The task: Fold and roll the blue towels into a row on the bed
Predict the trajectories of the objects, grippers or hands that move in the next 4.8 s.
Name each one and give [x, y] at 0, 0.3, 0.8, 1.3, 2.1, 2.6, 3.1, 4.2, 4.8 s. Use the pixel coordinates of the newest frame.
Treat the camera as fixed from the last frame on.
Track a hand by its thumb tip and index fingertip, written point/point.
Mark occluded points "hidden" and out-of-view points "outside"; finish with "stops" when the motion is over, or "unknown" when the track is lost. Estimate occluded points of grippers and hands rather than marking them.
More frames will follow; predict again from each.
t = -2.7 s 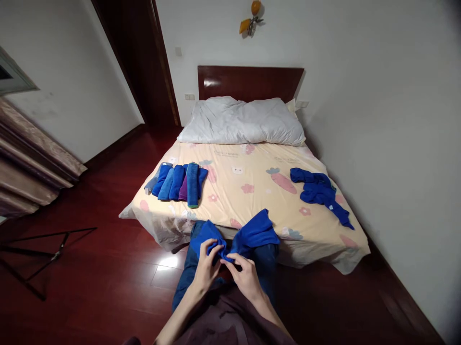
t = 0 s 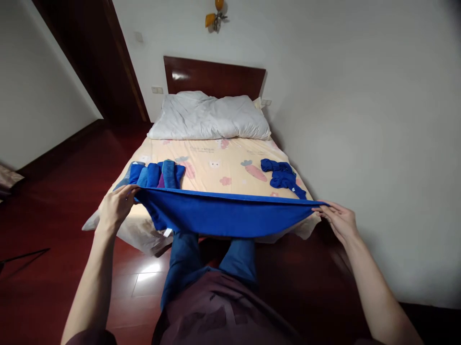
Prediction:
blue towel: [226, 214] [229, 204] [229, 245] [237, 179] [229, 191] [231, 196] [228, 196] [225, 205] [228, 196]
left hand: [137, 190]/[138, 189] [140, 204]/[142, 202] [139, 213]/[140, 214] [177, 158]/[178, 160] [181, 207]/[184, 207] [180, 214]/[184, 212] [205, 194]/[202, 187] unknown
right hand: [319, 206]/[317, 203] [320, 217]/[321, 215] [327, 235]/[326, 234] [303, 173]/[306, 177] [277, 205]/[281, 204] [280, 210]/[281, 208] [245, 196]/[247, 189] [271, 186]/[271, 185] [275, 184]/[272, 183]

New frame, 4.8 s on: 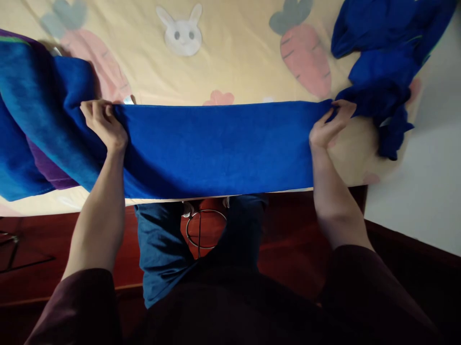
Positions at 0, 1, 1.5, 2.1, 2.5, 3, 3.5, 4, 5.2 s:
left hand: [108, 104]/[107, 108] [118, 114]/[109, 100] [139, 124]/[115, 105] [151, 176]/[141, 156] [148, 191]/[139, 172] [158, 229]/[152, 212] [171, 233]/[160, 219] [172, 218]/[176, 206] [223, 111]/[223, 103]
right hand: [336, 110]/[328, 104] [323, 111]/[322, 101] [322, 107]/[329, 93] [286, 164]/[296, 145] [287, 172]/[293, 154] [253, 219]/[258, 201] [221, 234]/[219, 226] [221, 204]/[222, 200] [222, 201]/[218, 196]

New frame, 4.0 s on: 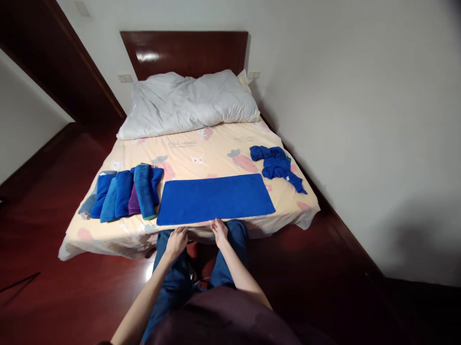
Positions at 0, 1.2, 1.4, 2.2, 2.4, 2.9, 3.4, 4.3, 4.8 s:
blue towel: [215, 199] [214, 199] [214, 199] [215, 199] [214, 196] [228, 185] [202, 184] [207, 229] [209, 163]
left hand: [186, 233]/[189, 229] [216, 180]/[216, 178] [215, 181]/[216, 179] [216, 176]/[216, 176] [214, 172]/[216, 170] [194, 147]/[193, 144] [150, 138]/[149, 135] [167, 189]/[167, 185] [168, 161]/[168, 157]
right hand: [215, 218]/[216, 220] [216, 218]/[215, 221] [216, 216]/[215, 220] [217, 219]/[215, 224] [218, 218]/[217, 224] [272, 190]/[274, 187] [263, 152]/[269, 143] [252, 188]/[255, 182] [250, 162]/[254, 160]

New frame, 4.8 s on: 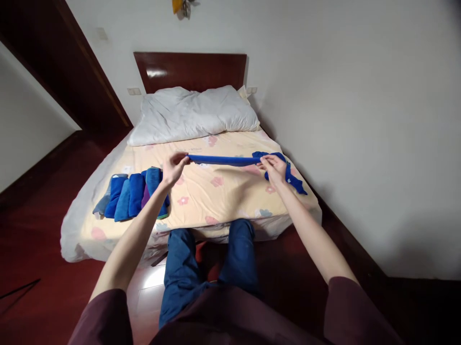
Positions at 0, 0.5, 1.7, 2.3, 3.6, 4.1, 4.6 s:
blue towel: [224, 161] [217, 195] [217, 201] stops
left hand: [190, 158]/[188, 156] [197, 216]/[194, 215] [243, 216]/[244, 215] [246, 220]/[248, 220] [209, 176]/[207, 175] [208, 176]/[202, 176] [214, 184]/[212, 178]
right hand: [260, 159]/[262, 159] [238, 210]/[242, 212] [234, 182]/[235, 182] [240, 180]/[238, 180] [233, 185]/[234, 179] stops

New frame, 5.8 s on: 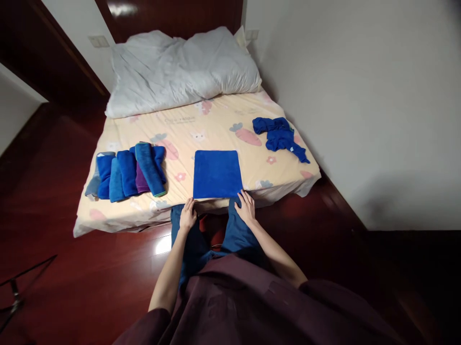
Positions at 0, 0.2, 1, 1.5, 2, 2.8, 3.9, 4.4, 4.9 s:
left hand: [194, 210]/[196, 199] [195, 212]/[197, 202] [194, 207]/[192, 196] [199, 198]/[204, 192] [196, 200]/[200, 197] [195, 186]/[194, 188] [195, 188]/[193, 191] [200, 199]/[202, 187] [199, 194]/[204, 185]
right hand: [237, 202]/[237, 193] [237, 202]/[236, 194] [241, 195]/[236, 190] [239, 194]/[232, 190] [241, 196]/[236, 192] [241, 183]/[241, 189] [240, 184]/[240, 187] [237, 194]/[234, 184] [238, 191]/[232, 184]

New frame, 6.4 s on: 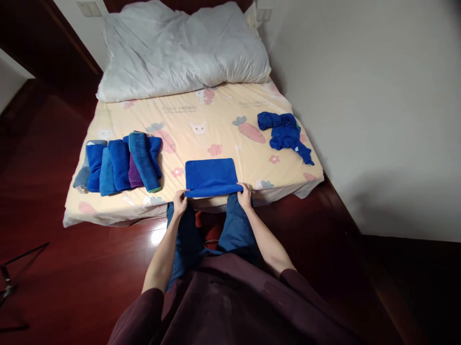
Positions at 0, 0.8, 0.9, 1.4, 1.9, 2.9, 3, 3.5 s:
left hand: [188, 193]/[189, 191] [186, 190]/[184, 190] [186, 190]/[183, 189] [196, 197]/[196, 182] [192, 192]/[197, 180] [185, 188]/[184, 188] stops

